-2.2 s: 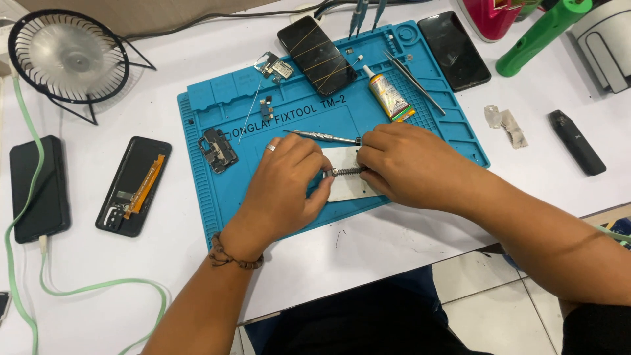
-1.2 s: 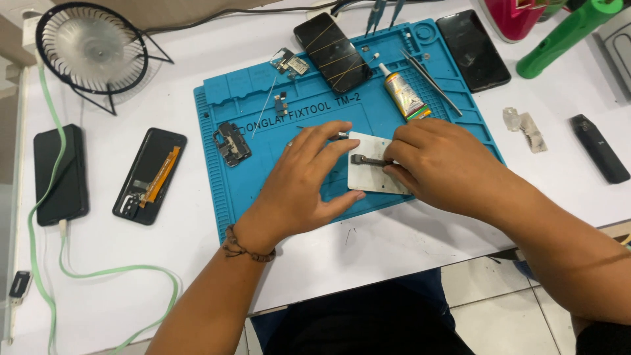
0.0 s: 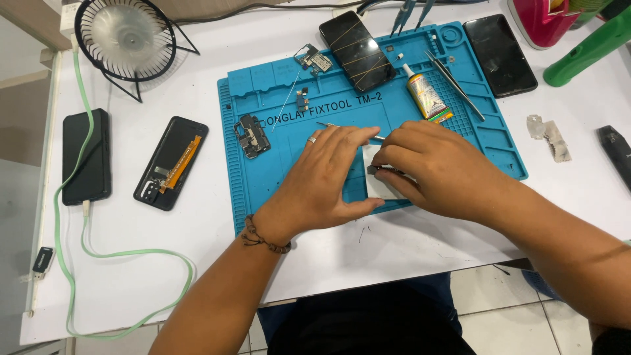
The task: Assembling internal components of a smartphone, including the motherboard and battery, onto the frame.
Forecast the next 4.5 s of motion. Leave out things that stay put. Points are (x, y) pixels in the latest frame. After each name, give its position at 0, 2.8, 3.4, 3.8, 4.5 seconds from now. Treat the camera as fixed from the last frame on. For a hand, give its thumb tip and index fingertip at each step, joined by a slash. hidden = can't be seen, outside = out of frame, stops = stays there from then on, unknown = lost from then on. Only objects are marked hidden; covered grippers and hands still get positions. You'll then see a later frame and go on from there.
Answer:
smartphone frame with screen and battery: (357, 52) (357, 52) (357, 52) (357, 52) (351, 32)
left hand: (384, 202)/(378, 133) (374, 186)/(368, 118) (349, 135)/(342, 100) (286, 107)/(286, 103) (285, 115)/(281, 99)
right hand: (376, 175)/(379, 168) outside unknown

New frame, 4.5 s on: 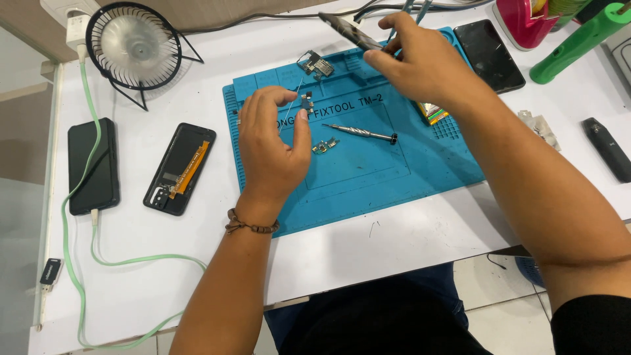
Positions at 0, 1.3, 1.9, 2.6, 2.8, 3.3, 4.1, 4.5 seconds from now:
smartphone frame with screen and battery: (355, 35) (351, 111) (344, 136) (336, 120) (328, 110) (323, 115) (329, 124) (332, 126)
yellow rubber band: hidden (342, 115) (341, 138) (323, 115) (318, 111) (305, 108) (323, 120) (330, 123)
left hand: (300, 113)/(296, 98) (327, 125)/(325, 104) (325, 126)/(326, 125) (339, 130)/(323, 104) (319, 115)/(304, 88) (329, 116)/(333, 109) (343, 132)/(326, 92) (350, 132)/(327, 93)
right hand: (370, 53)/(380, 26) (354, 163)/(350, 97) (354, 180)/(335, 123) (360, 159)/(368, 81) (386, 128)/(368, 94) (360, 165)/(363, 133) (376, 169)/(364, 137) (374, 175)/(359, 142)

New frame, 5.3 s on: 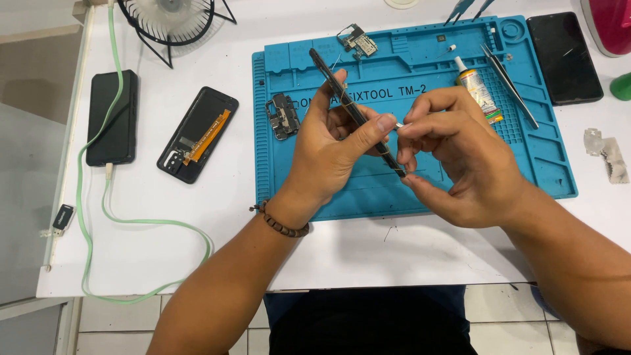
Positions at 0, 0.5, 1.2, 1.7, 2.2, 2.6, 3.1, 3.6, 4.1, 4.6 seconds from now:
smartphone frame with screen and battery: (358, 113) (352, 110) (341, 110) (341, 117) (332, 121) (329, 122) (331, 121) (329, 120) (327, 120) (303, 104)
yellow rubber band: (347, 102) (342, 99) (367, 123) (363, 126) (347, 121) (355, 120) (353, 120) (340, 119) (330, 118) (319, 110)
left hand: (384, 122)/(347, 72) (378, 117)/(347, 75) (367, 106)/(330, 87) (369, 113)/(325, 97) (360, 113)/(315, 103) (353, 112)/(311, 105) (358, 112)/(313, 111) (355, 111)/(310, 108) (365, 122)/(300, 99) (303, 84)/(315, 87)
right hand: (404, 174)/(406, 135) (403, 175)/(401, 155) (407, 162)/(462, 159) (404, 158)/(460, 181) (414, 142)/(422, 163) (426, 127)/(418, 131) (416, 125)/(411, 134) (407, 127)/(404, 125) (408, 137)/(400, 129) (406, 115)/(400, 125)

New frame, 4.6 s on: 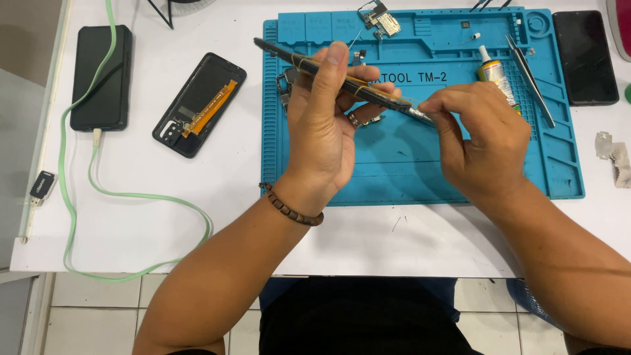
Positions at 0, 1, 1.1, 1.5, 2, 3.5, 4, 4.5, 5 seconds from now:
smartphone frame with screen and battery: (333, 75) (337, 85) (339, 85) (340, 84) (330, 80) (340, 81) (369, 102) (380, 113) (431, 149)
yellow rubber band: (350, 84) (359, 93) (367, 98) (363, 101) (380, 117) (387, 98) (406, 115) (443, 78) (481, 123)
left hand: (339, 50)/(346, 58) (361, 60)/(321, 54) (363, 62)/(321, 55) (358, 57)/(326, 59) (354, 58)/(319, 45) (356, 61)/(337, 42) (384, 77)/(375, 58) (405, 107)/(406, 47) (454, 205)/(449, 98)
right hand: (436, 99)/(429, 109) (429, 127)/(427, 128) (421, 132)/(419, 135) (414, 151)/(416, 151) (429, 143)/(457, 168) (449, 119)/(475, 150) (446, 138)/(459, 153) (485, 90)/(488, 110) (514, 90)/(493, 105)

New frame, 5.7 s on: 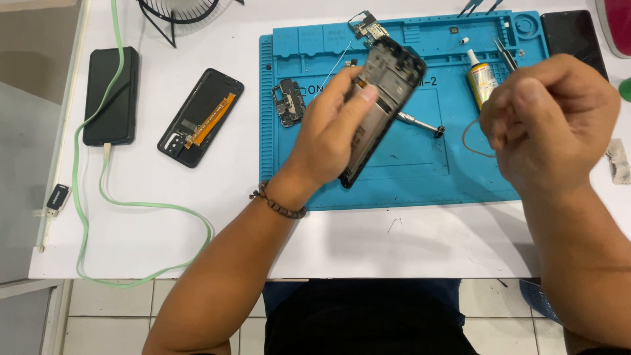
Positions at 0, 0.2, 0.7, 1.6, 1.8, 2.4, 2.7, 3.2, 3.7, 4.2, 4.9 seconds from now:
smartphone frame with screen and battery: (380, 110) (341, 87) (344, 76) (392, 83) (394, 83) (399, 81) (399, 79) (392, 81) stops
left hand: (370, 95)/(384, 79) (328, 78)/(343, 65) (328, 71)/(332, 56) (385, 102)/(387, 92) (387, 103)/(391, 94) (395, 112)/(391, 122) (397, 111)/(398, 105) (382, 102)/(382, 82) (389, 105)/(383, 83) stops
right hand: (512, 91)/(507, 110) (431, 132)/(434, 141) (482, 65)/(477, 32) (415, 114)/(408, 99) (418, 114)/(415, 103) (415, 122)/(414, 101) (417, 117)/(415, 96) (414, 133)/(411, 95) (411, 136)/(411, 91) (412, 133)/(412, 89) (411, 133)/(407, 87)

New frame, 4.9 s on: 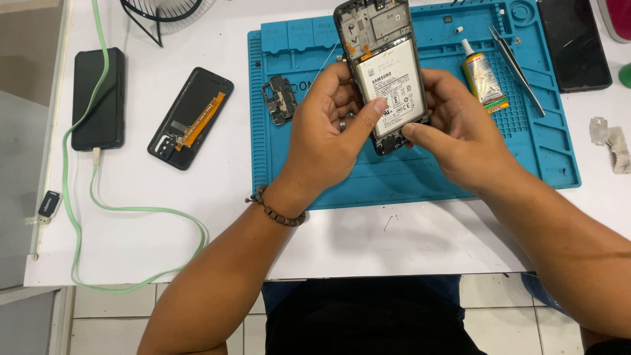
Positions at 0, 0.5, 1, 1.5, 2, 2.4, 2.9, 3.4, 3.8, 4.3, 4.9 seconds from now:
smartphone frame with screen and battery: (382, 74) (381, 73) (379, 70) (367, 68) (383, 89) (390, 96) (399, 120) (378, 165) (382, 165) stops
motherboard with white antenna cable: (360, 16) (360, 16) (360, 16) (360, 16) (360, 16) (360, 16) (360, 16) (360, 16) (367, 18) (370, 10) (416, 86)
left hand: (383, 103)/(374, 74) (384, 103)/(373, 71) (382, 103)/(368, 74) (369, 94)/(347, 58) (382, 105)/(367, 73) (383, 105)/(382, 78) (301, 53)/(295, 31) (340, 74)/(337, 46) (373, 34)/outside (367, 10)/outside (404, 68)/(409, 40)
right hand: (406, 128)/(401, 80) (408, 127)/(402, 72) (407, 123)/(404, 69) (427, 108)/(408, 65) (399, 129)/(413, 65) (414, 107)/(409, 74) (406, 127)/(403, 77) (376, 203)/(365, 135) (378, 195)/(362, 136) (376, 193)/(362, 138) (427, 86)/(423, 79)

